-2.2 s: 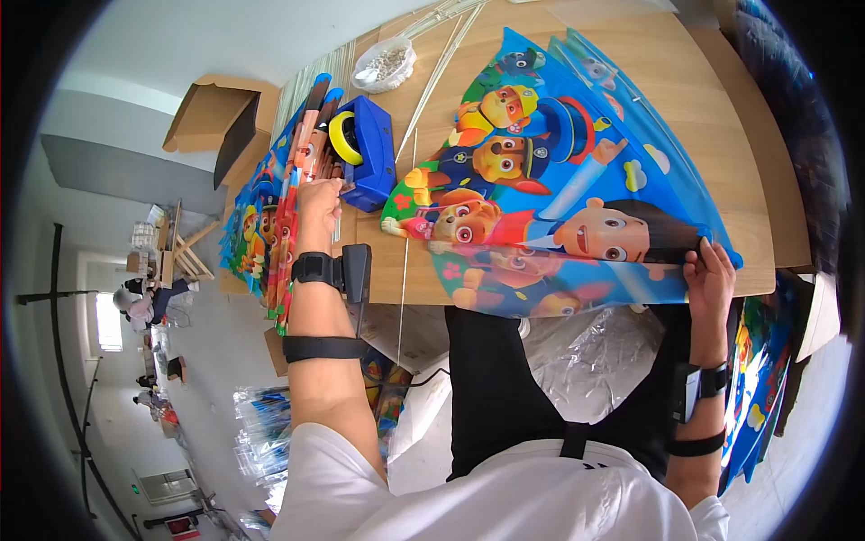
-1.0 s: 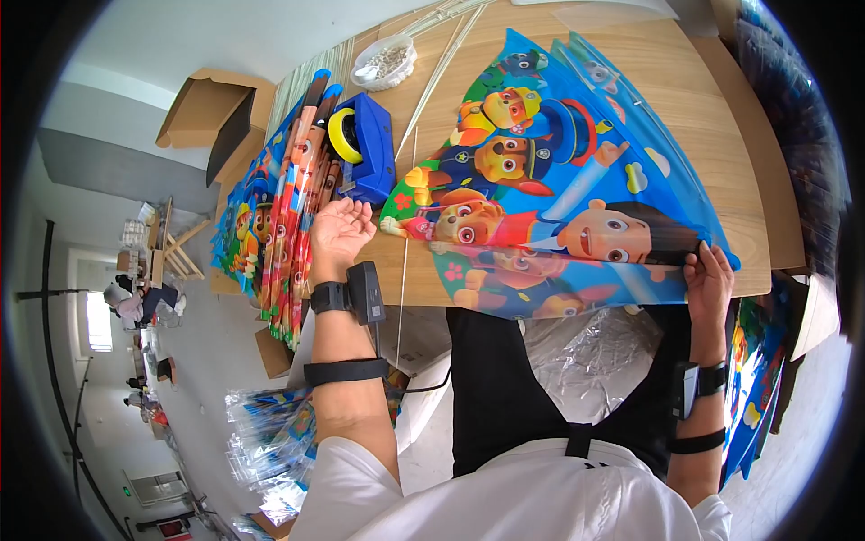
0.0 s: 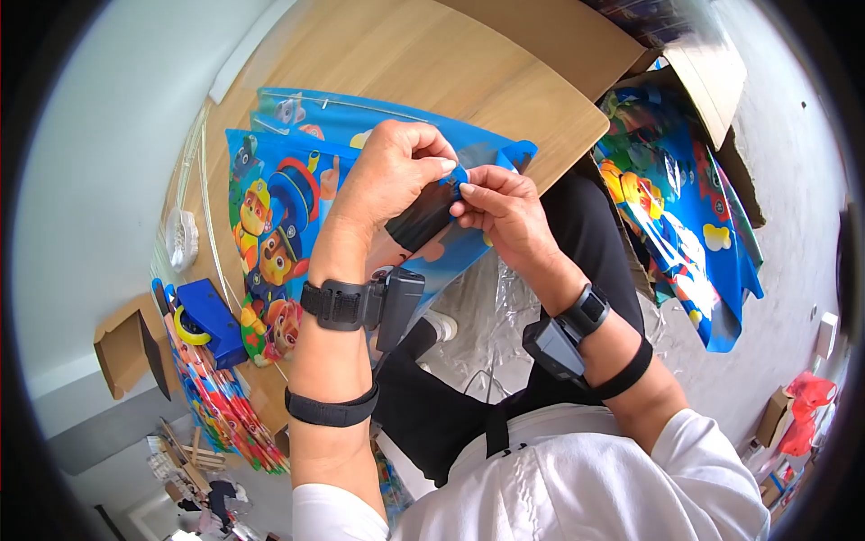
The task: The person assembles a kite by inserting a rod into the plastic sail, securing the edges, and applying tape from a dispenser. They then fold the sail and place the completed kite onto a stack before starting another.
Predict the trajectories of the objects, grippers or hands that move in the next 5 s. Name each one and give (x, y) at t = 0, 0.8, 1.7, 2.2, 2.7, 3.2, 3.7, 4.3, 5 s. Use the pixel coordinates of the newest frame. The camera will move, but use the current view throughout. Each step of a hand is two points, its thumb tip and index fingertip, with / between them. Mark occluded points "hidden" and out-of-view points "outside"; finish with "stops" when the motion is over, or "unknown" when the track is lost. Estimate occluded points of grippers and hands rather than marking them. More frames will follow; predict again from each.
blue cartoon-print plastic kite: (318, 223) (316, 212) (313, 206) (311, 207) (351, 207) (120, 305) (130, 417) (205, 383) (205, 383)
blue cartoon-print plastic kite: (419, 257) (419, 257) (419, 257) (419, 257) (419, 257) (329, 250) (340, 234) (357, 211) (341, 218)
left hand: (450, 165)/(451, 166) (455, 166)/(455, 144) (447, 176)/(440, 172) (449, 183)/(437, 167) (335, 289)/(318, 247) (124, 340)/(124, 325) (182, 462)/(171, 460) (208, 353)/(196, 346) (215, 263)/(215, 266)
right hand: (465, 182)/(456, 181) (463, 181)/(460, 189) (469, 180)/(469, 165) (457, 175)/(462, 181) (494, 136)/(488, 149) (405, 236)/(403, 213) (400, 184)/(379, 144) (381, 157)/(363, 115) (405, 259)/(371, 225)

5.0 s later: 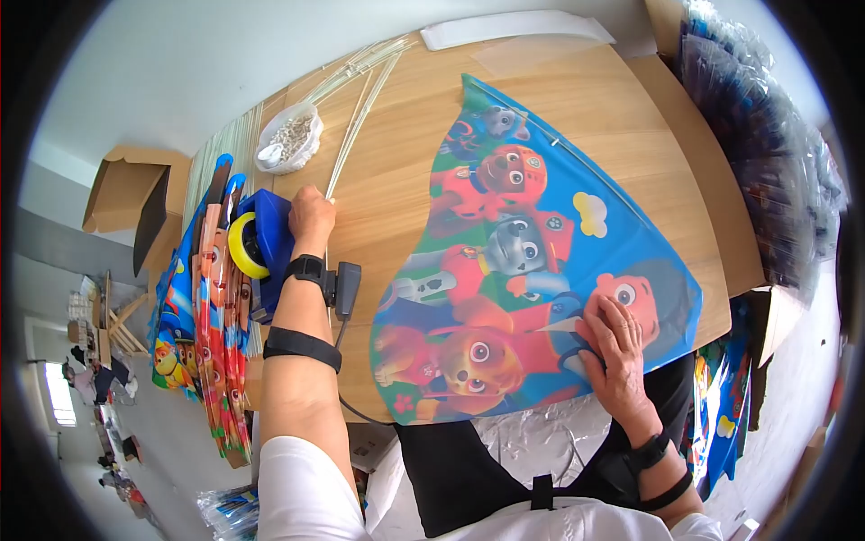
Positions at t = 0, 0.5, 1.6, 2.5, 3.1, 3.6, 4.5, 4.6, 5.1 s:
thin white kite rod: hidden (356, 128) (597, 335) (597, 325) (602, 322) (603, 327) (564, 336) stops
thin white kite rod: (333, 348) (333, 348) (333, 348) (333, 348) (333, 348) (333, 348) (333, 348) (333, 348) (373, 404)
left hand: (327, 199)/(321, 201) (328, 188)/(324, 188) (494, 359)/(500, 360) (510, 349)/(513, 348) (530, 346)/(531, 347) (529, 355)/(536, 344) (379, 419)/(352, 408) (352, 430)/(330, 427) (416, 480)/(416, 487)
right hand: (591, 354)/(594, 313) (591, 351)/(597, 311) (653, 341)/(660, 324) (611, 336)/(618, 329) (604, 339)/(616, 327) (611, 337)/(622, 327) (575, 392)/(574, 383) (514, 432)/(514, 428) (380, 439)/(384, 444)

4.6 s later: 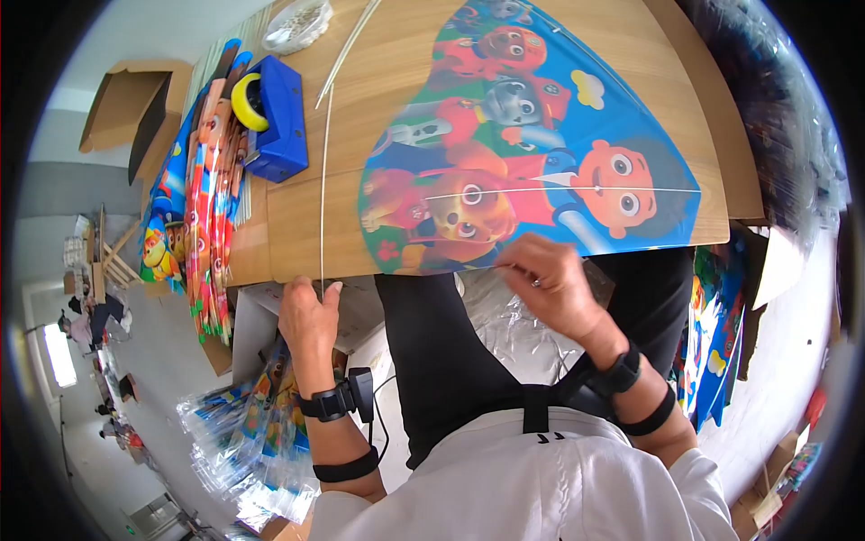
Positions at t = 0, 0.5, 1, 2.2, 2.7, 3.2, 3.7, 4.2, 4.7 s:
thin white kite rod: (323, 203) (355, 256) (333, 294) (343, 307) (350, 255) (320, 189) stops
left hand: (333, 285)/(310, 281) (396, 340)/(395, 350) (231, 155)/(235, 155) (374, 443)/(374, 446) (363, 437)/(363, 436) (360, 438)/(357, 437) (358, 443)/(355, 442) (359, 450)/(356, 450) (357, 454)/(356, 454)
right hand: (506, 272)/(506, 265) (361, 286)/(365, 294) (348, 340)/(355, 352) (344, 341)/(351, 350) (328, 242)/(334, 254) (289, 160)/(297, 163) (254, 173)/(259, 171) (259, 165)/(271, 173) (261, 160)/(276, 159)

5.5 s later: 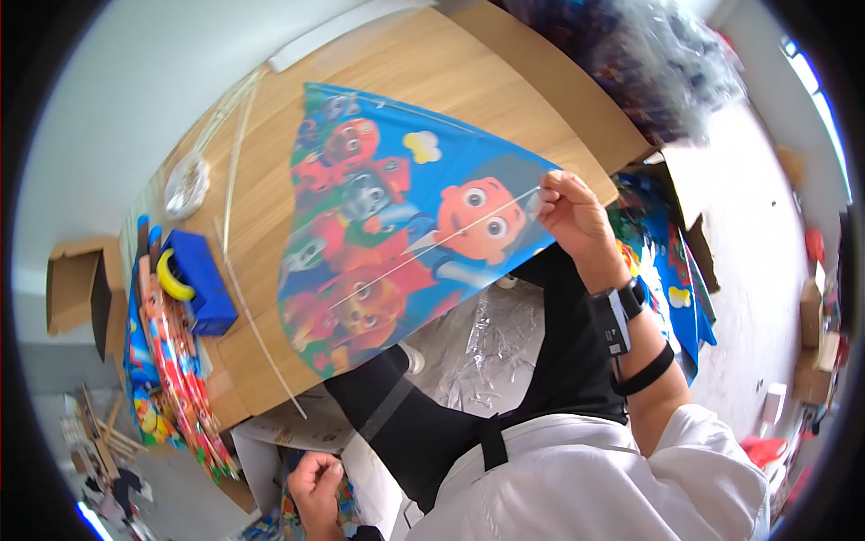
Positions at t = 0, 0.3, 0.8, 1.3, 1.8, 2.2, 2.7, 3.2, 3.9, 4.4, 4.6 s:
long strip of clear tape: (385, 408) (477, 261) (454, 249) (435, 240) (455, 231) (459, 229) (439, 240) stops
left hand: (336, 466)/(335, 469) (331, 381)/(328, 383) (317, 314)/(316, 313) (320, 311)/(316, 306) (318, 308)/(312, 299) (320, 308)/(314, 299) (321, 307)/(316, 299) (322, 307)/(316, 302) (323, 306)/(312, 298) (315, 314)/(298, 308) (371, 321)/(336, 290)
right hand: (554, 175)/(559, 177) (601, 176)/(604, 177) (573, 168)/(576, 171) stops

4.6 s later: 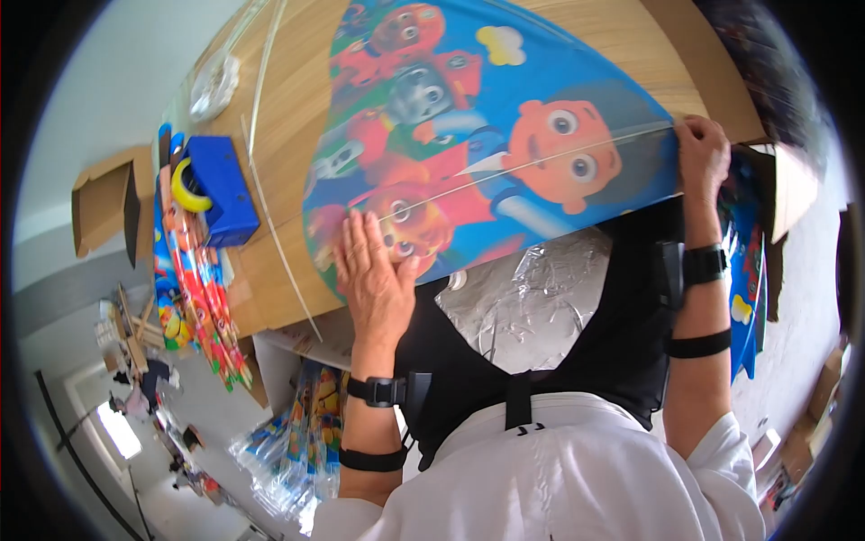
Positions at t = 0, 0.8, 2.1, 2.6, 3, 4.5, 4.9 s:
blue cartoon-print plastic kite: (473, 146) (465, 130) (471, 89) (472, 88) (472, 90) (443, 94) (433, 111)
thin white kite rod: (511, 169) (511, 169) (592, 135) (594, 136) (590, 135) hidden hidden
left hand: (405, 253)/(366, 212) (667, 135)/(671, 90) (687, 119)/(690, 115) (682, 115)/(690, 101) (684, 115)/(692, 101) (504, 156)/(519, 100) (431, 51)/(435, 37)
right hand: (681, 122)/(686, 124) (689, 127)/(690, 128) (702, 133)/(698, 133) (703, 131)/(702, 124) (698, 129)/(693, 128) (707, 143)/(703, 117) (657, 133)/(654, 130)

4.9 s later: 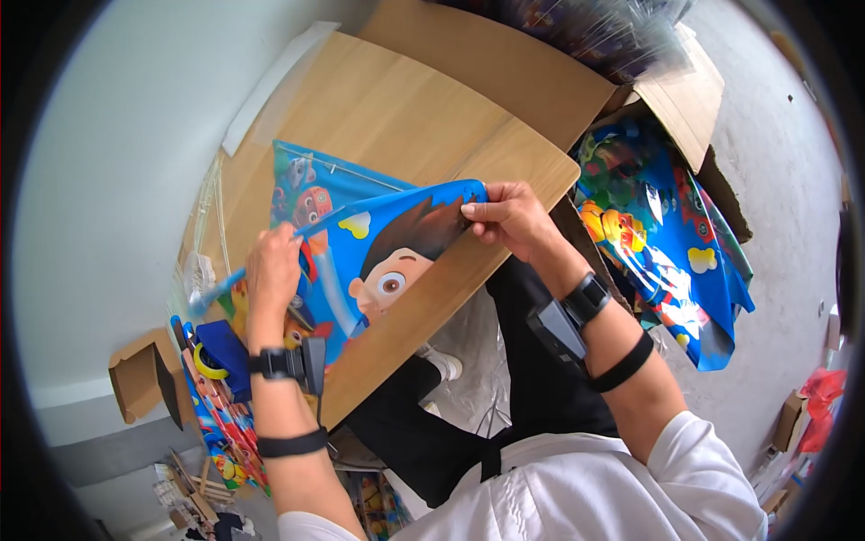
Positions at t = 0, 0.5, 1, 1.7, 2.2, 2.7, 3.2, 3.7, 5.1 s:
blue cartoon-print plastic kite: (351, 257) (325, 274) (340, 266) (340, 264) (338, 270) (349, 255) (358, 226) (362, 224) (359, 209)
left hand: (300, 245)/(299, 232) (275, 300)/(268, 294) (226, 392)/(229, 393) (236, 406)/(237, 410) (246, 398)/(250, 405) (319, 276)/(318, 274) (464, 183)/(460, 184) (462, 186)/(463, 181) (474, 196)/(466, 192)
right hand: (463, 205)/(462, 203) (468, 202)/(465, 201) (480, 193)/(476, 193) (481, 192)/(477, 191) (473, 197)/(468, 197) (473, 200)/(466, 200) (474, 200)/(465, 199) (471, 199)/(466, 202) (474, 201)/(471, 206)

